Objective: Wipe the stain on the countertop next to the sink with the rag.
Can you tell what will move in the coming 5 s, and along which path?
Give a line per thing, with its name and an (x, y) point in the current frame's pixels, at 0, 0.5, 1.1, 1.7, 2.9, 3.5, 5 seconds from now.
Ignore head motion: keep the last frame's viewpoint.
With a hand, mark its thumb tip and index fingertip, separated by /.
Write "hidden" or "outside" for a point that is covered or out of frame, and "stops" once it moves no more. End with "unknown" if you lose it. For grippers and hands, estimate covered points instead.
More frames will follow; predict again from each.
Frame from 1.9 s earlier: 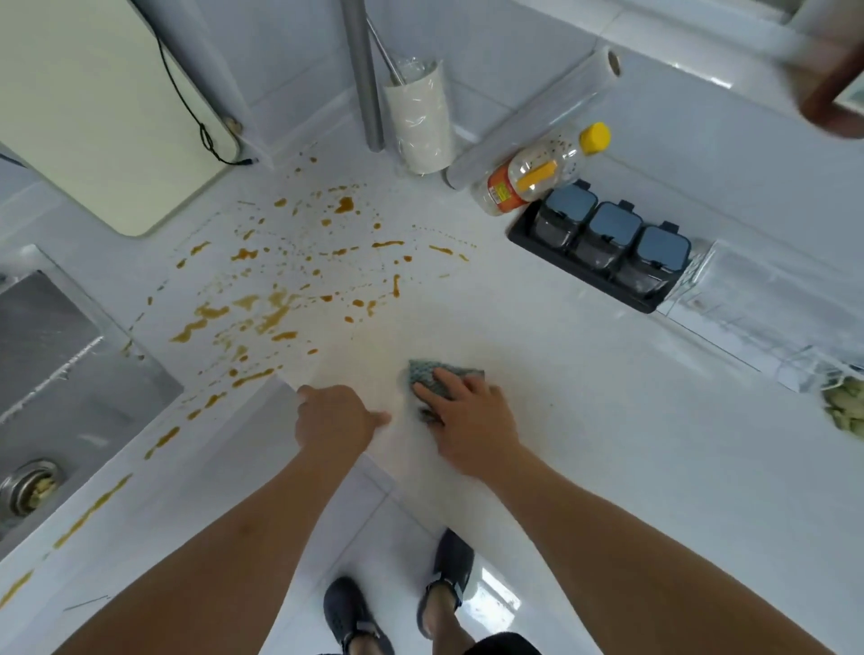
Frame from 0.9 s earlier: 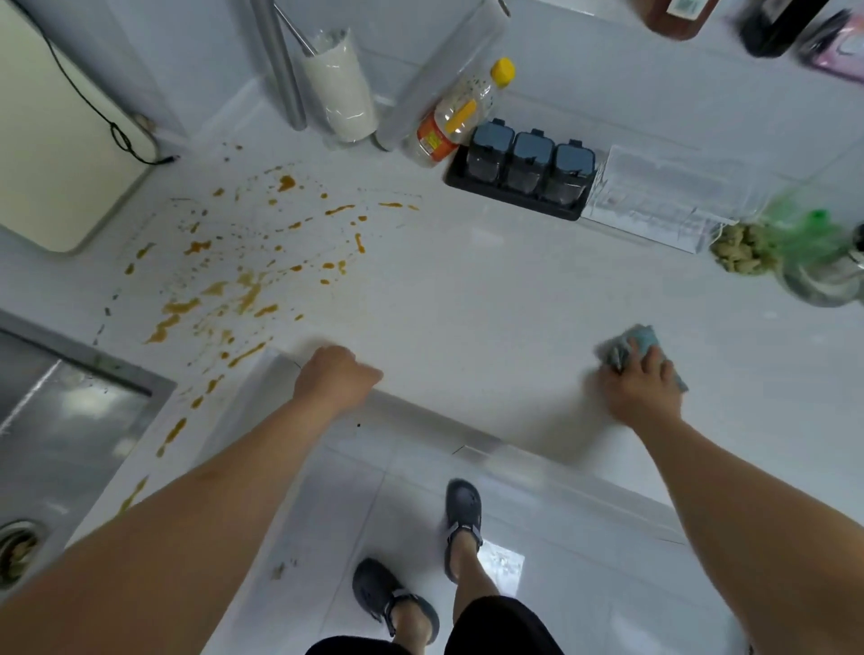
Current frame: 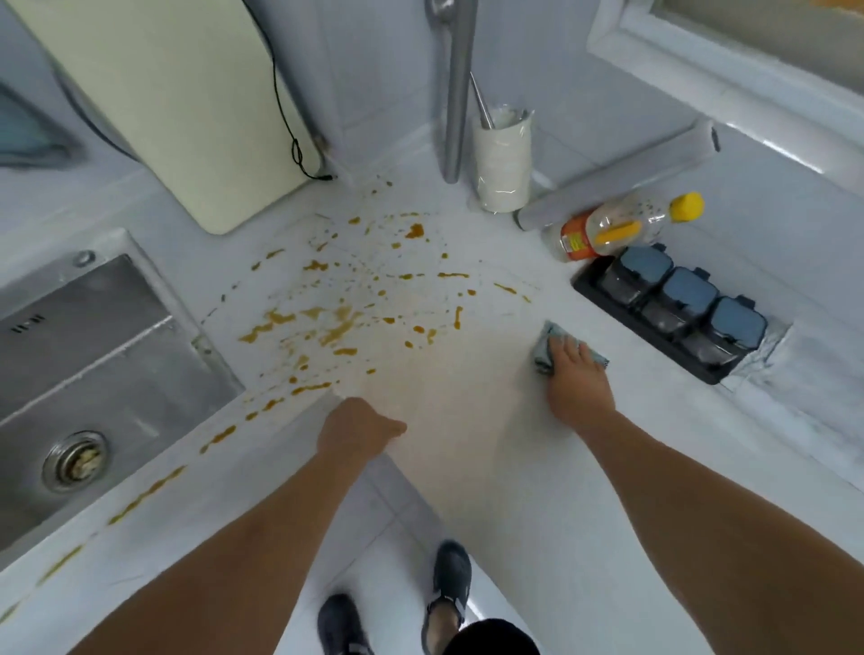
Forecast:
small blue-green rag: (566, 351) (477, 308) (425, 333) (455, 326) (492, 329) (442, 377) (404, 319)
left hand: (402, 424)/(376, 438) (404, 426)/(371, 426) (406, 426)/(370, 428) (404, 427)/(366, 437) (404, 427)/(370, 442) (406, 427)/(373, 426) (250, 445)/(207, 416)
right hand: (561, 376)/(562, 334) (461, 326)/(454, 299) (413, 350)/(403, 321) (439, 346)/(429, 317) (512, 343)/(484, 322) (451, 390)/(441, 373) (414, 336)/(413, 317)

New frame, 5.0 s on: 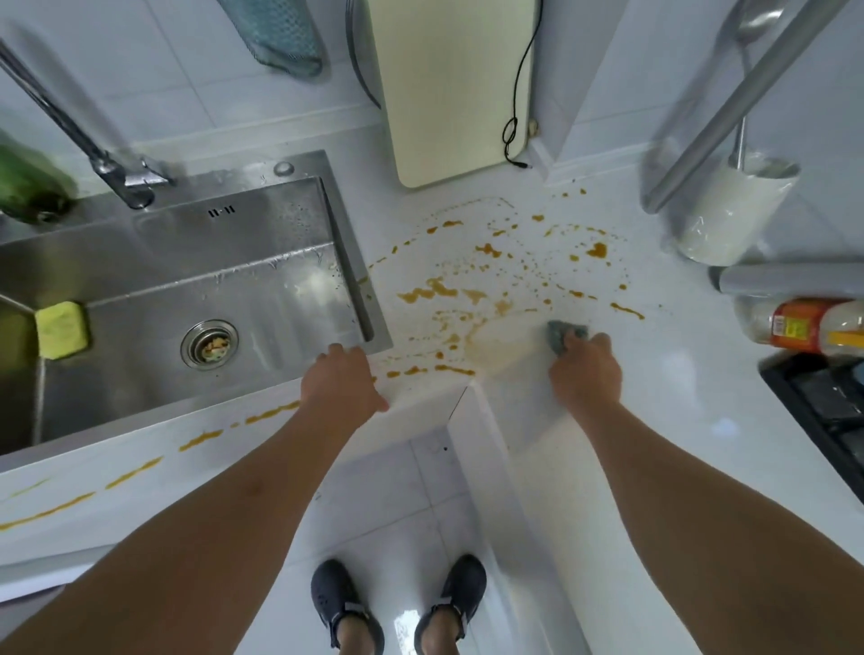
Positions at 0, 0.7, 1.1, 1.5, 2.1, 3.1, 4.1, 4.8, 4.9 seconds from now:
small blue-green rag: (567, 338) (587, 349) (437, 337) (556, 310) (428, 320) (520, 330) (491, 331) (467, 351) (440, 354)
right hand: (574, 360)/(574, 339) (589, 368)/(595, 347) (446, 359)/(441, 333) (556, 332)/(565, 303) (436, 343)/(430, 309) (531, 355)/(527, 323) (492, 364)/(492, 328) (466, 381)/(463, 352) (449, 369)/(440, 343)

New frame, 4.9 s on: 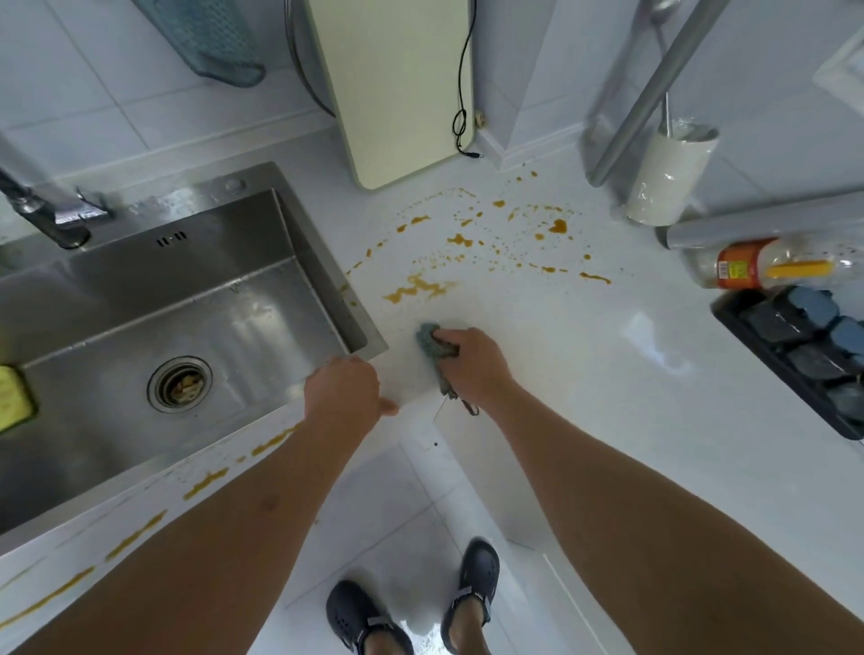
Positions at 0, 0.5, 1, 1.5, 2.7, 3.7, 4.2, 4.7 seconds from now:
small blue-green rag: (439, 347) (460, 331) (421, 351) (419, 348) (130, 505) (211, 449) outside outside
left hand: (396, 398)/(355, 375) (385, 400)/(352, 370) (287, 485)/(234, 400) (226, 487)/(189, 463) outside outside outside outside
right hand: (452, 360)/(436, 336) (449, 358)/(442, 339) (406, 380)/(403, 357) (412, 372)/(392, 346) (108, 551)/(106, 505) (199, 490)/(204, 494) outside outside

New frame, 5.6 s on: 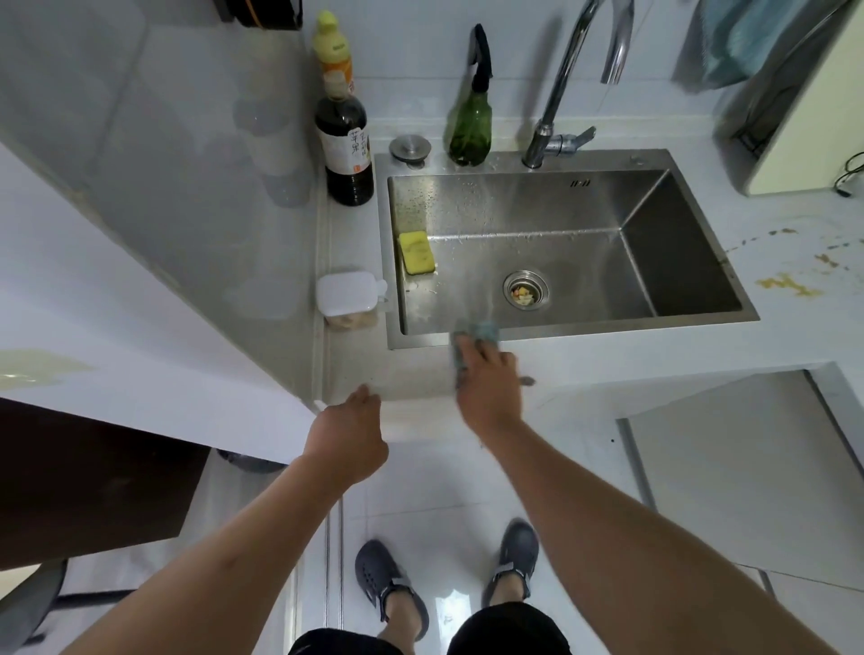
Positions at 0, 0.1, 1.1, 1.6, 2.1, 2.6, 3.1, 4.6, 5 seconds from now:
small blue-green rag: (475, 344) (421, 344) (395, 358) (606, 336) (749, 329) (817, 314) (721, 238) outside outside
left hand: (363, 437)/(374, 399) (357, 431)/(370, 393) (372, 421)/(387, 383) (545, 389)/(540, 353) (680, 366)/(670, 330) (736, 324)/(723, 303) (712, 307)/(689, 290) outside/(810, 338) (854, 366)/(814, 348)
right hand: (470, 376)/(463, 335) (412, 380)/(403, 334) (412, 410)/(386, 384) (614, 375)/(591, 343) (753, 361)/(731, 332) (822, 332)/(796, 317) (726, 260)/(704, 260) outside outside

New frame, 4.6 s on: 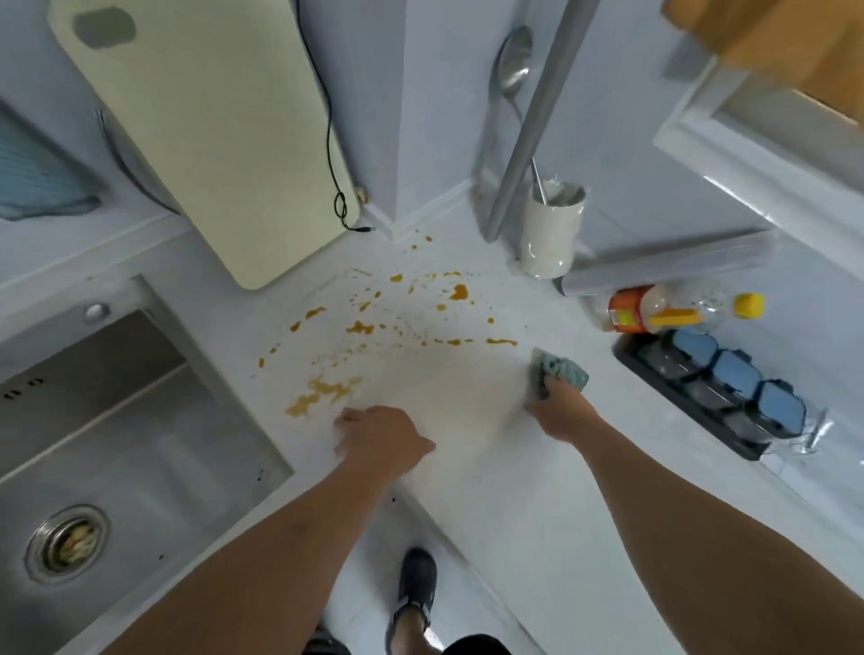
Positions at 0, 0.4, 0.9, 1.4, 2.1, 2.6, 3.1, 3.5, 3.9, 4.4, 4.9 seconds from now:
small blue-green rag: (559, 374) (540, 311) (528, 337) (476, 357) (511, 329) (519, 345) (465, 375) (461, 372) (428, 414) (319, 389) (412, 371)
left hand: (432, 442)/(381, 431) (428, 440)/(388, 441) (434, 439)/(400, 440) (435, 439)/(393, 441) (432, 437)/(389, 443) (431, 437)/(393, 449) (432, 439)/(381, 432) (365, 435)/(323, 424) (305, 467)/(247, 392) (306, 481)/(257, 392) (306, 478)/(258, 391)
right hand: (535, 395)/(546, 384) (532, 341)/(523, 317) (546, 339)/(528, 325) (487, 386)/(464, 370) (518, 344)/(505, 327) (524, 367)/(520, 344) (460, 390)/(459, 363) (445, 394)/(454, 357) (431, 439)/(430, 405) (302, 401)/(298, 381) (391, 393)/(390, 358)

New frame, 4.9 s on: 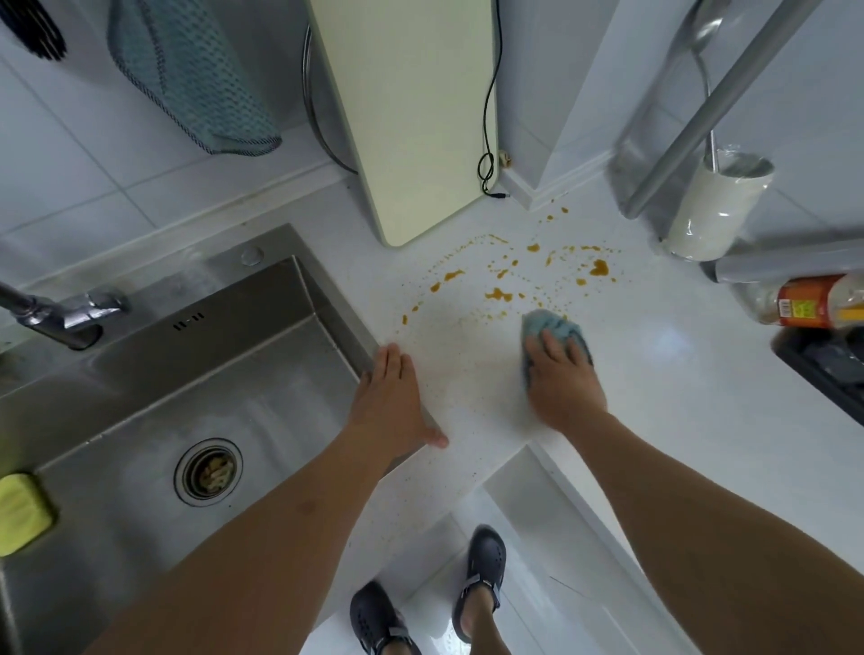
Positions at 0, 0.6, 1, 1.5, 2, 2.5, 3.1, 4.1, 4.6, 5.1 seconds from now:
small blue-green rag: (555, 343) (556, 362) (447, 371) (653, 368) (515, 399) (728, 462) (623, 337) (622, 284) (525, 302) (610, 287)
left hand: (450, 438)/(402, 346) (448, 439)/(399, 345) (429, 413)/(401, 344) (447, 441)/(399, 347) (446, 438)/(397, 358) (506, 419)/(441, 364) (516, 412)/(461, 384) (516, 406)/(457, 387) (519, 407)/(449, 380) (516, 410)/(427, 361)
right hand: (532, 364)/(528, 328) (555, 397)/(525, 353) (419, 420)/(411, 372) (618, 382)/(627, 353) (497, 442)/(487, 406) (678, 466)/(703, 438) (593, 365)/(600, 326) (607, 305)/(602, 276) (514, 320)/(501, 293) (613, 318)/(595, 283)

